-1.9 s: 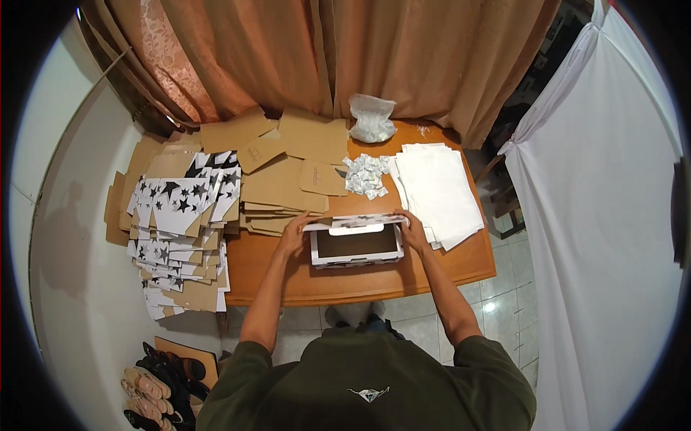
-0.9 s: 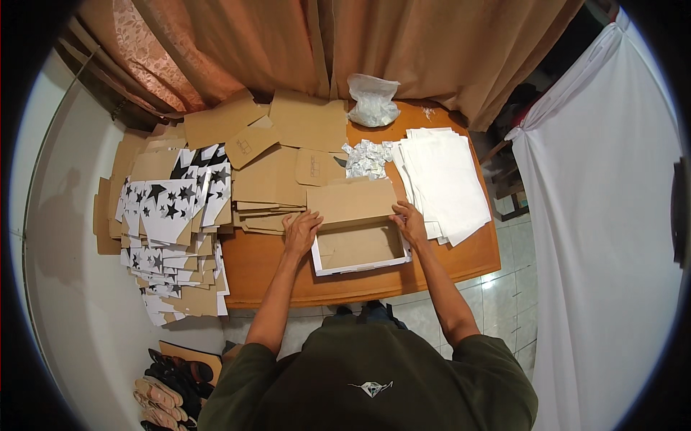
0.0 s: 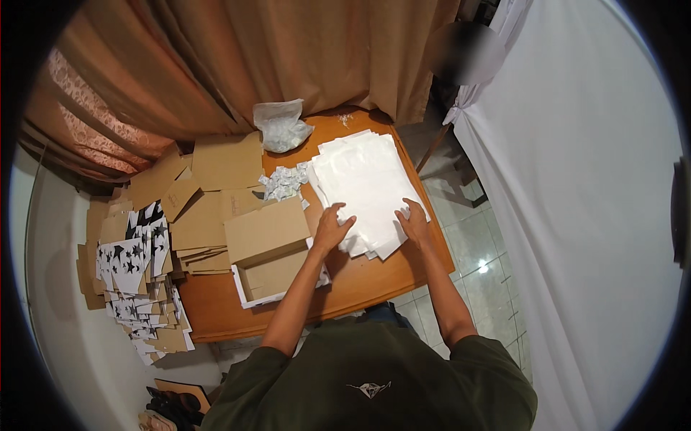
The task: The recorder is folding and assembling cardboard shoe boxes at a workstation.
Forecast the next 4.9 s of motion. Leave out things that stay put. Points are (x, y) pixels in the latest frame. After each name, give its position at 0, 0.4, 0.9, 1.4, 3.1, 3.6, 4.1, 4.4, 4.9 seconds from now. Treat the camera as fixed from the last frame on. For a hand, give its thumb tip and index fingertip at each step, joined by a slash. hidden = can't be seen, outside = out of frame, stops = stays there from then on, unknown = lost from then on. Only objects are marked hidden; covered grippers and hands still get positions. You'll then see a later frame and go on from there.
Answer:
white tissue paper sheet: (369, 194) (366, 198) (369, 197) (365, 164) (277, 267) (284, 272) (291, 277) (292, 277) (283, 280)
left hand: (354, 218)/(342, 205) (361, 229)/(347, 215) (359, 222)/(355, 219) (321, 182)/(312, 182) (239, 277)/(233, 270) (279, 293)/(276, 266) (284, 298)/(282, 263) (282, 296)/(284, 262) (282, 272)/(282, 260)
right hand: (395, 213)/(404, 198) (383, 214)/(392, 191) (389, 206)/(386, 199) (392, 161)/(387, 146) (327, 261)/(332, 245) (304, 271)/(290, 262) (307, 271)/(294, 261) (311, 273)/(293, 261) (298, 262)/(291, 248)

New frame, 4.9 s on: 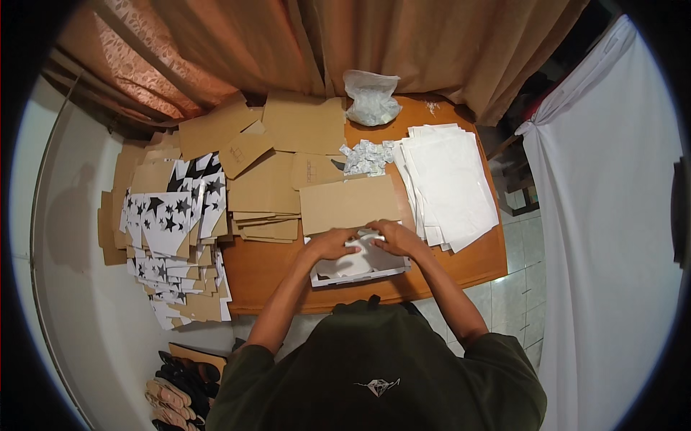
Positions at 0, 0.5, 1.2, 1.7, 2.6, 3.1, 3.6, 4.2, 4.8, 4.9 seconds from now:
star-patterned cardboard shoe box: (356, 244) (356, 244) (356, 244) (356, 244) (355, 242) (353, 250) (352, 258) (355, 252) stops
small silica gel packet: hidden hidden (375, 158) (359, 238) (364, 252) hidden hidden hidden hidden hidden
left hand: (358, 251)/(356, 237) (364, 164)/(362, 161) (370, 163)/(370, 156) (356, 236)/(353, 232) (333, 198)/(331, 178) (338, 213)/(331, 200) (342, 266)/(342, 256) (344, 276)/(347, 271) (341, 281)/(347, 271) (340, 281)/(348, 271)
right hand: (376, 242)/(370, 227) (382, 174)/(382, 167) (378, 162)/(381, 157) (362, 242)/(361, 236) (357, 190)/(358, 170) (366, 207)/(366, 198) (375, 257)/(374, 250) (376, 276)/(372, 268) stops

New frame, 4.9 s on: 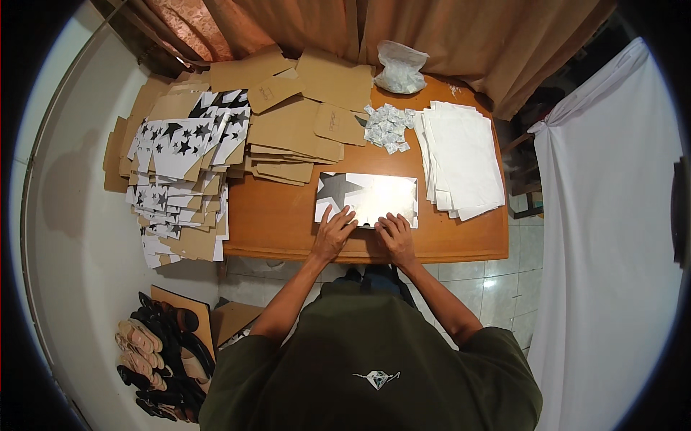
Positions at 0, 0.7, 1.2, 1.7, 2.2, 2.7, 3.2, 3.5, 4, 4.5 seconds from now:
left hand: (346, 232)/(356, 221) (332, 227)/(343, 216) (339, 228)/(347, 218) (341, 225)/(347, 218) (342, 229)/(347, 218) (342, 222)/(349, 212) (340, 222)/(351, 213) (336, 222)/(347, 208) (332, 216)/(342, 198) (336, 220)/(342, 201)
right hand: (381, 235)/(378, 224) (375, 233)/(377, 224) (374, 230)/(378, 224) (374, 230)/(377, 225) (373, 233)/(374, 221) (374, 232)/(372, 220) (373, 231)/(373, 219) (373, 230)/(374, 219) (352, 217)/(354, 204) (353, 224)/(353, 210)

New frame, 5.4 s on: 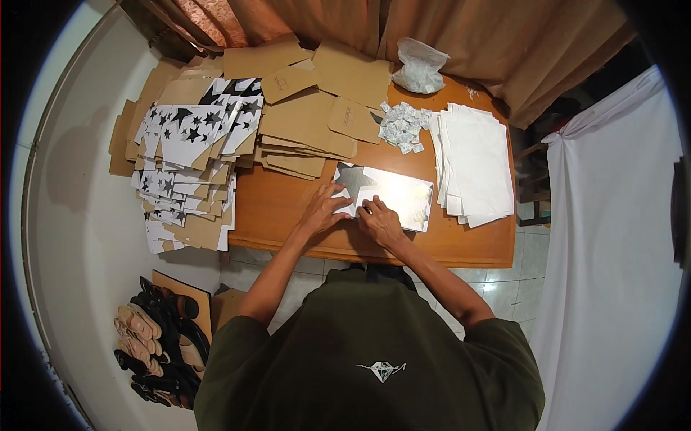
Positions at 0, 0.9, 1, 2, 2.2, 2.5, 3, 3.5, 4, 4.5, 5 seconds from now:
left hand: (349, 218)/(353, 201) (344, 219)/(351, 211) (346, 219)/(351, 210) (367, 228)/(371, 216) (367, 229)/(373, 213) (369, 229)/(373, 213) (369, 226)/(373, 212) (370, 226)/(372, 218) (365, 230)/(370, 224) (365, 227)/(370, 222) (368, 222)/(372, 215)
right hand: (365, 221)/(363, 210) (374, 220)/(362, 208) (373, 221)/(362, 210) (386, 237)/(380, 227) (383, 237)/(378, 227) (384, 236)/(378, 225) (384, 236)/(379, 223) (384, 236)/(379, 225) (386, 235)/(382, 227) (386, 232)/(384, 221) (385, 223)/(387, 221)

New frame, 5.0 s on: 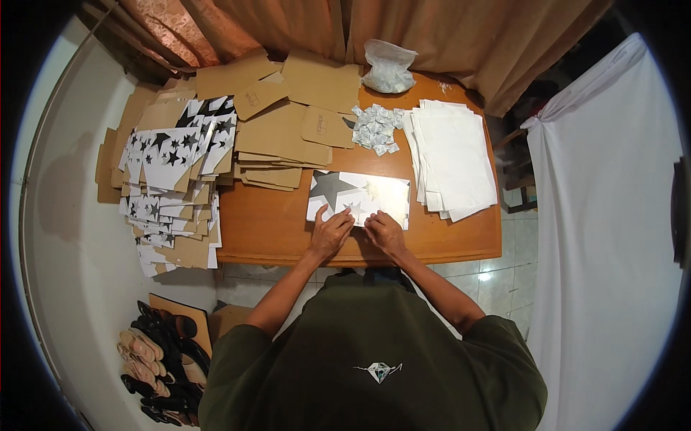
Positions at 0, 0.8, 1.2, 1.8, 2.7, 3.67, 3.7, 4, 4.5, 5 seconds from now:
star-patterned cardboard shoe box: (358, 199) (355, 200) (346, 233) (207, 411) hidden hidden hidden hidden hidden hidden
left hand: (349, 227)/(353, 219) (414, 238)/(365, 233) (376, 258)/(338, 269) outside unknown
right hand: (366, 226)/(368, 223) (395, 196)/(394, 160) (391, 227)/(372, 196) (284, 429)/outside unknown

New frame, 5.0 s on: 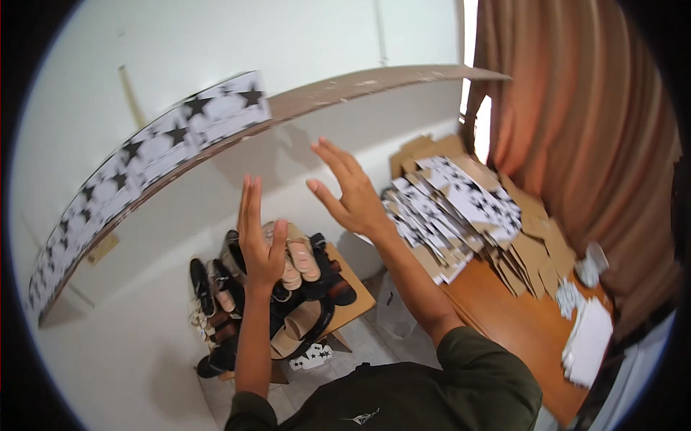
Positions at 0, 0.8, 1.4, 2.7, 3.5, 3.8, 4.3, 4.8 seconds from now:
star-patterned cardboard shoe box: (471, 196) (471, 196) (466, 200) (531, 170) (592, 286) (585, 316) (557, 311) (550, 323)
left hand: (285, 218)/(259, 180) (443, 249)/(433, 236) (454, 232)/(465, 217) (525, 136)/(526, 142) (589, 283)/(580, 294) (579, 297)/(572, 307) (551, 292)/(545, 299) (538, 316)/(536, 309)
right hand: (312, 186)/(317, 147) (487, 256)/(494, 246) (483, 237)/(485, 221) (501, 224)/(539, 200) (579, 318)/(589, 306) (596, 321)/(592, 320) (567, 305)/(564, 311) (550, 325)/(566, 327)

